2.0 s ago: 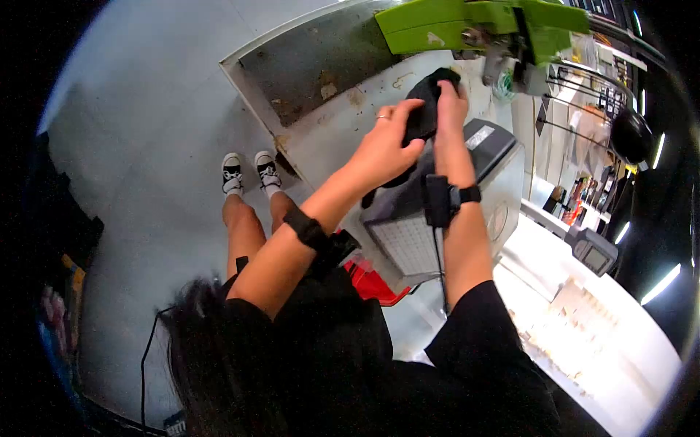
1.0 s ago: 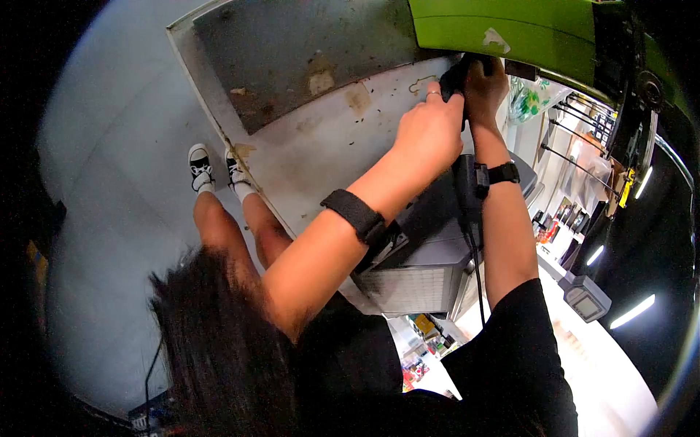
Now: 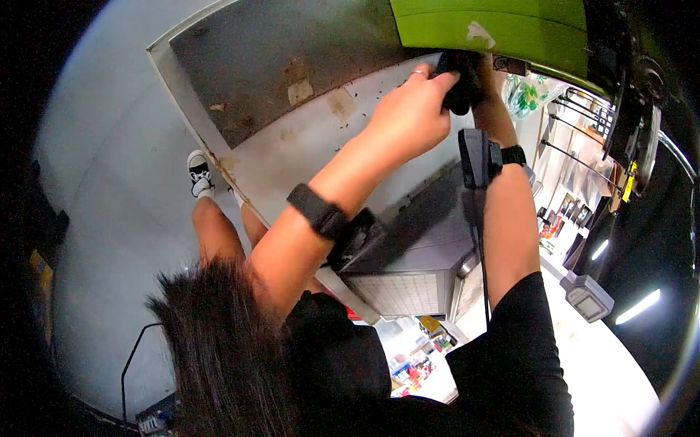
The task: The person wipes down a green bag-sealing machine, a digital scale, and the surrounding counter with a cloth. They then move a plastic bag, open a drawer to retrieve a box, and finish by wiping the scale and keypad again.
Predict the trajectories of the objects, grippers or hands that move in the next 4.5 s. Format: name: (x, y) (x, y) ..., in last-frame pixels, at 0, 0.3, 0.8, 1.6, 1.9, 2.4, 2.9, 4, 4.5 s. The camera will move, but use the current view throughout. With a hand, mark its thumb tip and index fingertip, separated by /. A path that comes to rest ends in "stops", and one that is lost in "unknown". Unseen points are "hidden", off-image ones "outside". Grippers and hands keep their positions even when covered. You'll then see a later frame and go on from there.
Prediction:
black cleaning cloth: (459, 81) (431, 89) (442, 82) (433, 78) (374, 91) (383, 87) (428, 76) (314, 146) (444, 71)
left hand: (436, 107)/(451, 74) (397, 114)/(411, 77) (418, 103)/(425, 69) (409, 111)/(428, 68) (343, 128)/(373, 78) (342, 132)/(364, 95) (381, 114)/(412, 79) (284, 218)/(302, 163) (410, 101)/(435, 66)
right hand: (468, 48)/(473, 49) (457, 46)/(456, 46) (457, 43)/(467, 44) (456, 46)/(458, 46) (429, 49)/(433, 46) (422, 48)/(427, 49) (451, 38)/(452, 38) (369, 82)/(376, 78) (473, 35)/(472, 30)

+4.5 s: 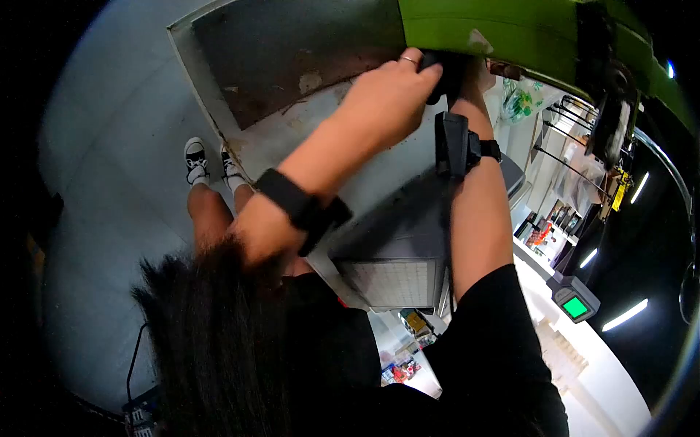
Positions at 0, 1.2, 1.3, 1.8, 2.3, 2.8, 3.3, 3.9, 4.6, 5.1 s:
black cleaning cloth: (446, 74) (346, 56) (341, 30) (347, 33) (273, 68) (164, 100) (213, 113) (273, 127) (310, 56) (227, 163)
left hand: (413, 99)/(439, 69) (324, 97)/(336, 38) (314, 61)/(334, 9) (307, 64)/(329, 18) (265, 105)/(293, 46) (160, 130)/(171, 77) (181, 163)/(185, 113) (259, 175)/(274, 121) (283, 104)/(311, 53) (218, 182)/(235, 131)
right hand: (476, 42)/(475, 37) outside outside outside outside outside (231, 26)/(234, 19) (317, 62)/(333, 45) outside (302, 64)/(316, 48)

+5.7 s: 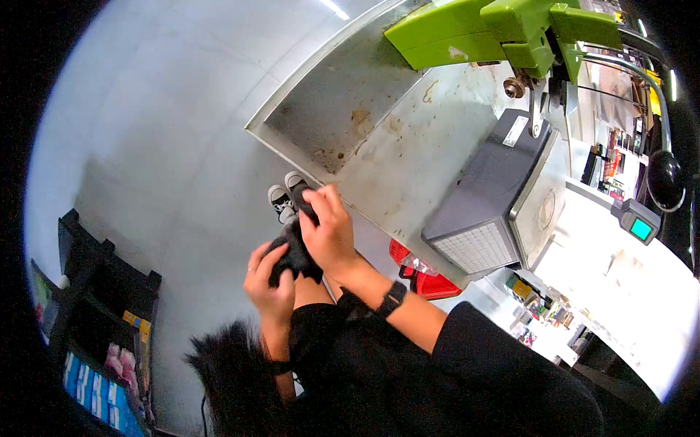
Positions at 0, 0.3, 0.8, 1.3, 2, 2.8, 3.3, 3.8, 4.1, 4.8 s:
black cleaning cloth: (296, 246) (340, 206) (326, 204) (330, 196) (298, 247) (299, 186) (380, 125) (354, 113) (345, 82) (404, 292)
left hand: (285, 272)/(284, 245) (323, 231)/(324, 202) (322, 225)/(321, 197) (329, 227)/(326, 197) (287, 265)/(284, 238) (285, 191)/(276, 173) (370, 143)/(369, 114) (344, 124)/(341, 100) (323, 106)/(317, 80) (394, 308)/(412, 290)
right hand: (307, 210)/(310, 194) (344, 156)/(347, 141) (334, 139)/(334, 129) (342, 137)/(345, 123) (312, 206)/(310, 185) (283, 120)/(279, 116) (389, 75)/(399, 64) (360, 63)/(364, 52) (347, 44)/(352, 38) (430, 254)/(416, 234)

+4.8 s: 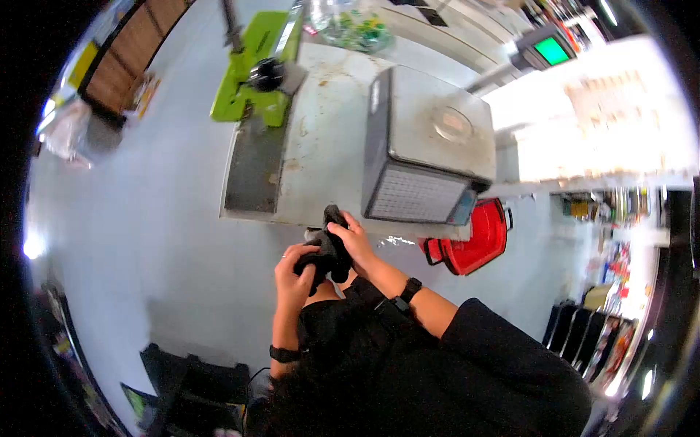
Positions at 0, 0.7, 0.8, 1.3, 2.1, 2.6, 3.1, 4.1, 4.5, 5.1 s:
black cleaning cloth: (327, 253) (498, 199) (499, 178) (461, 149) (437, 123) (434, 134) (433, 127) (493, 199) (394, 191) (423, 192)
left hand: (312, 263)/(317, 247) (388, 136)/(375, 124) (392, 119)/(376, 110) (388, 111)/(373, 109) (340, 127)/(347, 112) (337, 177)/(352, 178) (378, 162)/(365, 151) (341, 206)/(341, 200) (366, 186)/(365, 167) (364, 186)/(360, 170)
right hand: (329, 221)/(327, 215) (505, 170)/(514, 163) (500, 146)/(507, 142) (420, 130)/(418, 122) (395, 148)/(393, 146) (393, 95)/(392, 90) (386, 107)/(384, 100) (492, 169)/(495, 163) (394, 172)/(394, 163) (384, 172)/(386, 163)

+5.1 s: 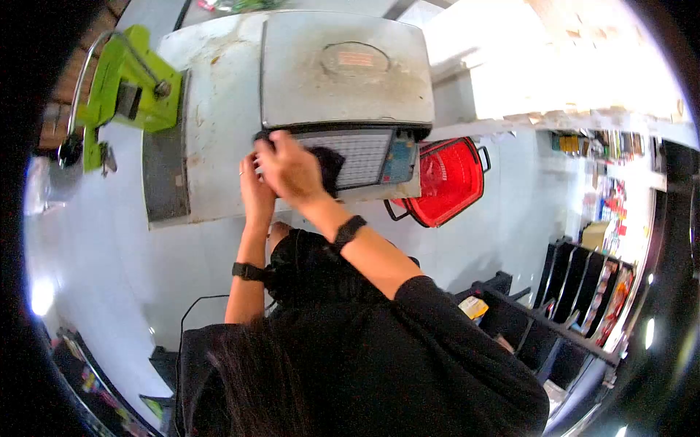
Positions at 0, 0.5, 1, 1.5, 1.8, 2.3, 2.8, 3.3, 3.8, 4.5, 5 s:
black cleaning cloth: (319, 166) (385, 173) (386, 168) (398, 200) (416, 174) (425, 192) (419, 173) (429, 112) (429, 114) (404, 120) (458, 160)
left hand: (261, 168)/(255, 151) (253, 168)/(251, 148) (255, 168)/(250, 149) (256, 166)/(251, 150) (254, 164)/(246, 150) (249, 166)/(240, 152) (249, 162)/(238, 148) (248, 164)/(233, 149) (259, 160)/(242, 143) (246, 169)/(232, 157) (264, 164)/(253, 143)
right hand: (263, 154)/(262, 143) (393, 148)/(399, 140) (387, 145)/(397, 133) (398, 201)/(403, 189) (409, 155)/(420, 146) (433, 168)/(437, 159) (423, 134)/(418, 130) (432, 77)/(428, 72) (431, 63)/(427, 60) (407, 89)/(400, 93) (471, 119)/(458, 119)

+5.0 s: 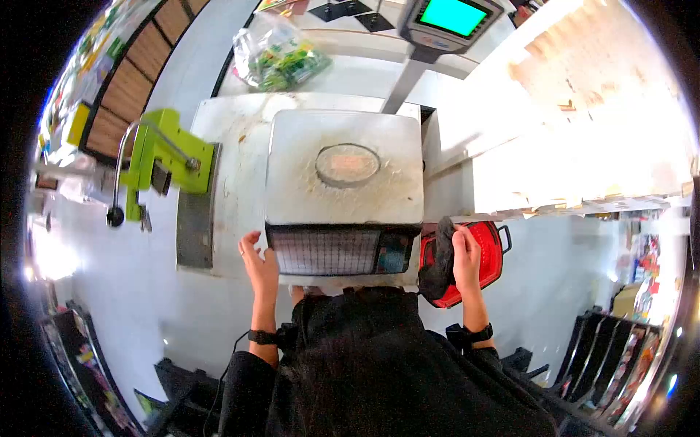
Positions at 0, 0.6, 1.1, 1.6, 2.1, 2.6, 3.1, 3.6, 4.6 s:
black cleaning cloth: (437, 264) (261, 320) (277, 280) (276, 237) (271, 205) (267, 196) (271, 151) (276, 122) (310, 201)
left hand: (272, 243)/(265, 224) (254, 319)/(241, 293) (261, 260)/(255, 247) (261, 224)/(263, 210) (261, 173)/(264, 163) (262, 166)/(265, 156) (269, 136)/(271, 131) (294, 104)/(296, 107) (301, 205)/(307, 178)
right hand: (454, 225)/(445, 223) (258, 307)/(244, 290) (317, 185)/(318, 156) (319, 182)/(314, 158) (320, 180)/(316, 158) (325, 182)/(317, 156) (327, 186)/(324, 161) (326, 193)/(323, 166) (304, 222)/(313, 189)

